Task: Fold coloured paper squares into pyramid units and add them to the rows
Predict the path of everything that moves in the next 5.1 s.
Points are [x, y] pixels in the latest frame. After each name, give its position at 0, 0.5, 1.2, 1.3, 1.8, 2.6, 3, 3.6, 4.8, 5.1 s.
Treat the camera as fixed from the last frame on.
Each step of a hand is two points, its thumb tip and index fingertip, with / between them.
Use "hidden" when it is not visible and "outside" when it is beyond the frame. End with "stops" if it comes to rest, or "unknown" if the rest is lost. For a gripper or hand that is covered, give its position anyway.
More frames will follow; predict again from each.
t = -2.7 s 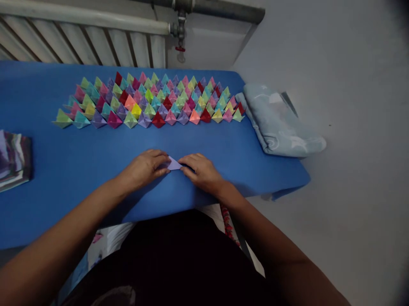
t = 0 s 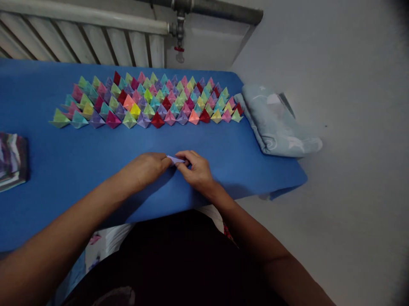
lavender folded paper piece: [175, 160] [169, 157] [170, 199] [170, 200] [160, 202] [163, 178] [166, 174] [168, 184] [171, 217] [165, 217]
left hand: [167, 164]/[167, 169] [163, 164]/[163, 165] [175, 207]/[170, 193] [176, 211]/[172, 193] [167, 203]/[166, 202] [155, 182]/[159, 179] [158, 181]/[163, 174] [162, 186]/[160, 177] [155, 224]/[166, 213] [159, 215]/[152, 201]
right hand: [177, 162]/[172, 156] [173, 162]/[174, 151] [178, 192]/[178, 181] [180, 194]/[178, 186] [173, 195]/[167, 189] [169, 181]/[162, 173] [172, 178]/[164, 170] [176, 185]/[166, 175] [190, 208]/[167, 215] [176, 227]/[161, 218]

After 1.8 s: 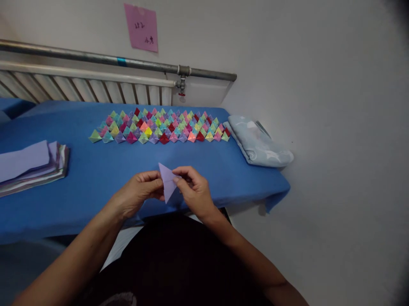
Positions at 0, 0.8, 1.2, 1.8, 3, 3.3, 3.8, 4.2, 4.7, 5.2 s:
lavender folded paper piece: [167, 181] [168, 171] [171, 169] [172, 171] [174, 180] [171, 181] [170, 184] [163, 185] [171, 173] [167, 178]
left hand: [172, 179]/[171, 183] [163, 173]/[165, 172] [165, 173]/[168, 169] [168, 171]/[168, 166] [164, 185]/[171, 177] [168, 178]/[163, 173] [165, 178]/[162, 173] [168, 181]/[170, 181] [149, 171]/[148, 177] [164, 176]/[160, 180]
right hand: [176, 176]/[171, 173] [173, 172]/[168, 167] [175, 172]/[169, 167] [178, 173]/[171, 165] [186, 180]/[173, 173] [177, 191]/[169, 175] [183, 178]/[177, 177] [176, 183]/[170, 179] [182, 177]/[180, 174] [175, 183]/[172, 175]

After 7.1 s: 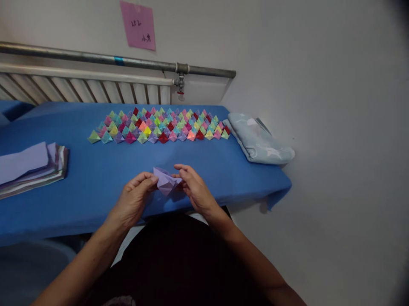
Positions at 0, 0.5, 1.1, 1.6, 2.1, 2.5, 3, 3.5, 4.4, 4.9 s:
left hand: [161, 176]/[156, 181] [156, 180]/[153, 182] [164, 180]/[163, 179] [164, 179]/[164, 179] [164, 178]/[168, 179] [165, 178]/[165, 175] [165, 181]/[156, 183] [166, 180]/[163, 176] [156, 173]/[152, 183] [156, 176]/[152, 184]
right hand: [180, 168]/[174, 166] [164, 194]/[172, 168] [169, 188]/[166, 175] [171, 186]/[168, 174] [173, 186]/[169, 175] [173, 185]/[171, 173] [169, 183]/[174, 169] [173, 180]/[177, 171] [161, 189]/[164, 187] [167, 182]/[170, 191]

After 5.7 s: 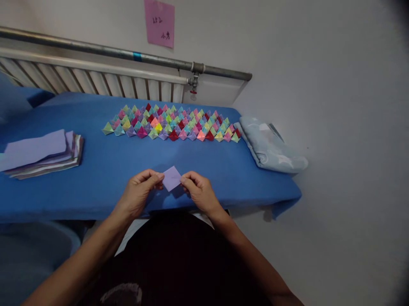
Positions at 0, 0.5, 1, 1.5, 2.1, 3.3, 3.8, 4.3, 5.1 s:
lavender folded paper piece: [171, 178] [167, 178] [167, 172] [170, 184] [174, 189] stops
left hand: [165, 173]/[161, 181] [171, 179]/[169, 181] [170, 174]/[168, 181] [168, 175]/[161, 186] [167, 184]/[164, 189] [169, 193]/[171, 189] [170, 189]/[171, 188] [169, 184]/[167, 186] [169, 188]/[173, 188]
right hand: [182, 177]/[182, 184] [175, 171]/[176, 178] [172, 174]/[174, 180] [173, 172]/[178, 181] [172, 179]/[176, 185] [176, 192]/[175, 189] [176, 190]/[175, 188] [178, 186]/[178, 187] [179, 190]/[176, 190]

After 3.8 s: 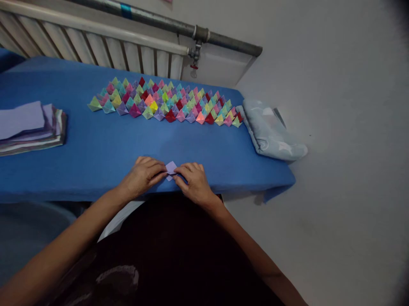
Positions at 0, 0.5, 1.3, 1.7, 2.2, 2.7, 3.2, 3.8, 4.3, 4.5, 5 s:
left hand: [166, 173]/[167, 172] [166, 168]/[163, 170] [165, 172]/[169, 172] [166, 172]/[171, 173] [169, 168]/[175, 162] [169, 164]/[174, 158] [169, 164]/[175, 156] [165, 167]/[172, 166] [153, 173]/[166, 171] [152, 176]/[165, 171] [172, 166]/[175, 165]
right hand: [173, 174]/[172, 172] [175, 170]/[175, 171] [175, 174]/[173, 174] [175, 174]/[174, 174] [176, 169]/[176, 171] [177, 166]/[177, 171] [177, 165]/[177, 169] [177, 166]/[178, 170] [179, 167]/[180, 170] stops

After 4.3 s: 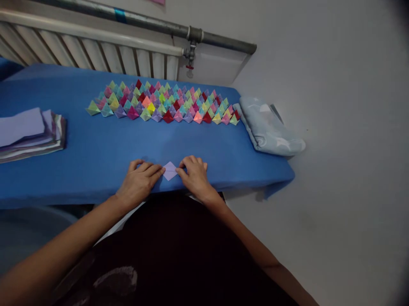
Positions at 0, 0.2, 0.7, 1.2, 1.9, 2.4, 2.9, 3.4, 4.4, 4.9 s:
lavender folded paper piece: [169, 171] [169, 171] [170, 173] [168, 171] [176, 159] [171, 168] [168, 172] [169, 171] stops
left hand: [152, 174]/[165, 171] [151, 176]/[164, 171] [170, 165]/[173, 165] [164, 167]/[164, 166] [174, 161]/[169, 157] [167, 164]/[168, 167] [162, 177]/[168, 176] [163, 176]/[167, 175] [165, 171]/[166, 174] [166, 167]/[166, 169]
right hand: [177, 167]/[179, 169] [179, 168]/[179, 170] [179, 167]/[179, 170] [183, 165]/[184, 164] [175, 164]/[175, 167] [174, 167]/[171, 166] [173, 178]/[169, 173] [175, 176]/[171, 176] [174, 170]/[175, 174] [175, 168]/[177, 173]

